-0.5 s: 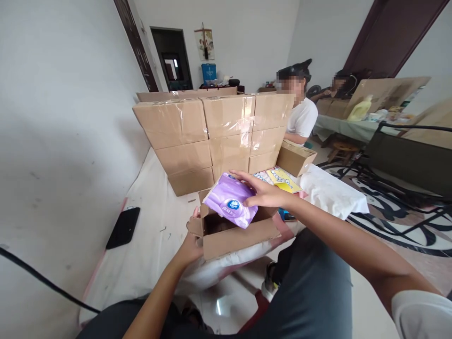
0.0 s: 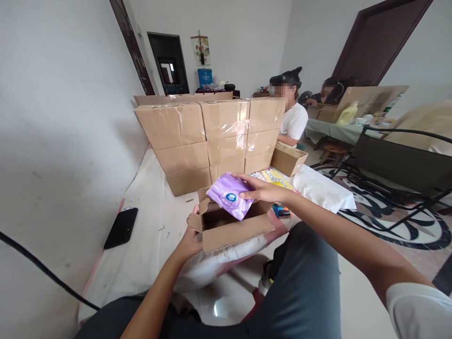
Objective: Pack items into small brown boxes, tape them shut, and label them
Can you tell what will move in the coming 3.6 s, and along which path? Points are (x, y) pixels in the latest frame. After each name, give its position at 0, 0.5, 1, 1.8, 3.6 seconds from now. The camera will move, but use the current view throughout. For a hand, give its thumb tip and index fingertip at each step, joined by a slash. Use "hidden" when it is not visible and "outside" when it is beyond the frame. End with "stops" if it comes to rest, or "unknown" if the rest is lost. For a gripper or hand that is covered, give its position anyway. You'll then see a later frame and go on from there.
purple tissue pack: (230, 196) (231, 198) (232, 198) (230, 214) hidden
left hand: (215, 241)/(195, 205) (215, 240)/(195, 205) (211, 237)/(192, 206) (217, 223)/(226, 202) (213, 214)/(200, 199)
right hand: (239, 196)/(230, 175) (238, 200)/(226, 179) (242, 207)/(224, 193) (241, 216)/(223, 215) unknown

